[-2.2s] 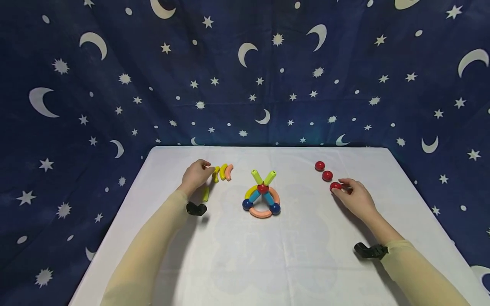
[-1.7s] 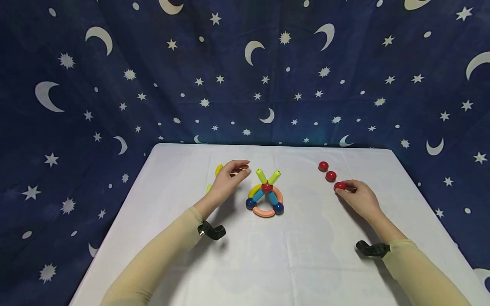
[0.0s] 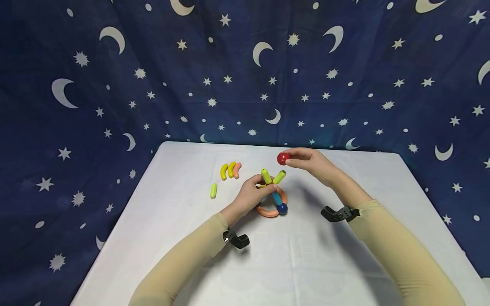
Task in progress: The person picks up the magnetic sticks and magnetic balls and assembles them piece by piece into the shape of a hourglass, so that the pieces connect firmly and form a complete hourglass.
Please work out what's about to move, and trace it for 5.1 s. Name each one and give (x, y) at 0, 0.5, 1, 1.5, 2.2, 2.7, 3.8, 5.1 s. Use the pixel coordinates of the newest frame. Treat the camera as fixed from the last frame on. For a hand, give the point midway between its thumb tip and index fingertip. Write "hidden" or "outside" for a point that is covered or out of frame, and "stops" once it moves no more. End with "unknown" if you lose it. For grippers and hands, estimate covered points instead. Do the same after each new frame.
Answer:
red magnetic ball: (283, 158) (286, 165) (262, 159) (259, 164) stops
red magnetic ball: (336, 178) (336, 178) (336, 178) (336, 178) (336, 178) (336, 178) (336, 179) (291, 166)
right hand: (285, 159) (288, 165) (265, 160) (261, 163) (261, 164) (309, 152) (341, 179) (295, 167)

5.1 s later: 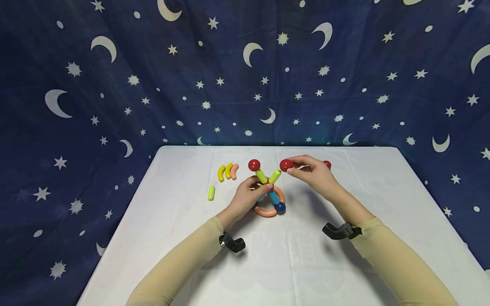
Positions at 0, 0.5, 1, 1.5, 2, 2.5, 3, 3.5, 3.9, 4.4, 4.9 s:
yellow curved magnetic stick: (220, 173) (220, 173) (220, 173) (220, 173) (220, 173) (220, 173) (220, 173) (220, 173) (220, 173) (222, 173) (219, 156)
left hand: (272, 184) (273, 183) (269, 183) (268, 184) (270, 184) (270, 184) (269, 186) (228, 170) (216, 173) (219, 176) (221, 157)
right hand: (289, 166) (286, 167) (286, 175) (278, 180) (277, 181) (277, 183) (278, 184) (285, 196) (287, 206) stops

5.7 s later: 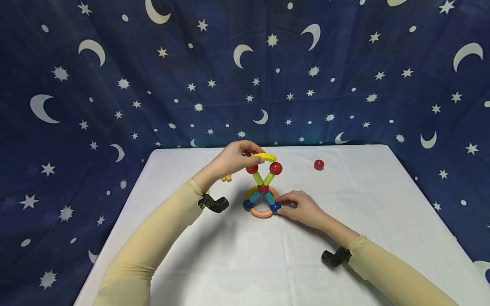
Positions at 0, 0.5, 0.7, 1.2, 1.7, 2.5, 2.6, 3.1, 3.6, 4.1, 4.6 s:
left hand: (265, 158) (267, 159) (266, 158) (264, 155) (256, 157) (256, 162) (255, 163) (251, 164) (252, 166) (234, 178) (205, 193)
right hand: (278, 207) (278, 207) (278, 207) (278, 207) (278, 207) (284, 161) (276, 159) (268, 160) (270, 161) (284, 166) (308, 172)

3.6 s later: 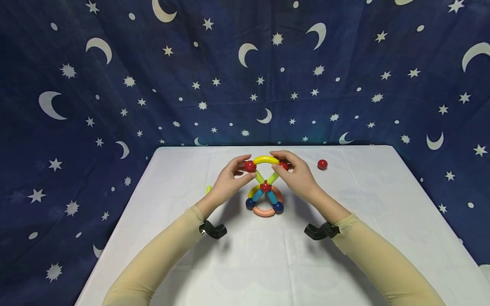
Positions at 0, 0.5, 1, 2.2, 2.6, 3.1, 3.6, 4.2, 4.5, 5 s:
red magnetic ball: (283, 167) (282, 167) (283, 168) (281, 172) (273, 176) stops
lime green straight magnetic stick: (208, 190) (208, 191) (209, 193) (253, 189) (248, 188) (250, 184) stops
left hand: (255, 165) (237, 177) (208, 192) (256, 193) (252, 190) (253, 187) (254, 188) (259, 193) (257, 196) (245, 200)
right hand: (273, 160) (287, 165) (311, 171) (278, 210) (267, 215) (266, 215) (267, 214) (329, 162) stops

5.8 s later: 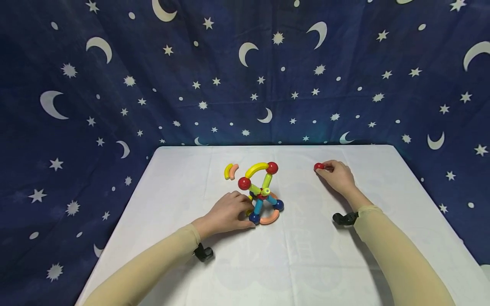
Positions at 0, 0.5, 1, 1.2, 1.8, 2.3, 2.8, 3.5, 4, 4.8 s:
multicolored magnetic hourglass assembly: (263, 198) (263, 191) (262, 187) (262, 187) (265, 190) stops
red magnetic ball: (244, 183) (248, 179) (250, 177) (249, 177) (258, 184) stops
red magnetic ball: (272, 167) (265, 157) (261, 153) (261, 153) (259, 157) stops
red magnetic ball: (318, 167) (318, 168) (318, 169) (318, 169) (294, 165) (279, 170) stops
lime green straight magnetic stick: (265, 192) (267, 181) (267, 175) (267, 175) (271, 177) stops
left hand: (255, 221) (261, 215) (261, 207) (251, 196) (253, 197) (254, 199) (254, 199) (253, 199) (251, 198) (250, 194)
right hand: (324, 168) (323, 169) (324, 169) (323, 169) (299, 167) (282, 171) (282, 171) (283, 172) (286, 173) (285, 186)

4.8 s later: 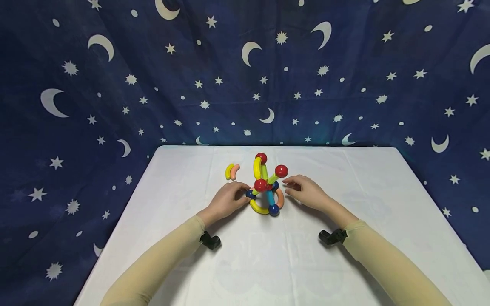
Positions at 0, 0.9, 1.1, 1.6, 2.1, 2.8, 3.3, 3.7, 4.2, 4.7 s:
red magnetic ball: (260, 184) (253, 178) (254, 173) (256, 158) (275, 156) stops
red magnetic ball: (262, 158) (278, 162) (284, 164) (280, 175) (283, 182) stops
red magnetic ball: (281, 171) (278, 183) (277, 183) (253, 176) (259, 169) stops
yellow curved magnetic stick: (257, 167) (262, 163) (268, 160) (271, 159) (284, 163) stops
lime green straight magnetic stick: (273, 179) (272, 188) (268, 186) (258, 182) (266, 177) stops
left hand: (251, 195) (260, 208) (258, 207) (251, 191) (261, 183) (227, 171) (223, 175) (228, 167) (220, 171) (224, 170)
right hand: (286, 188) (287, 200) (289, 205) (278, 219) (290, 190) stops

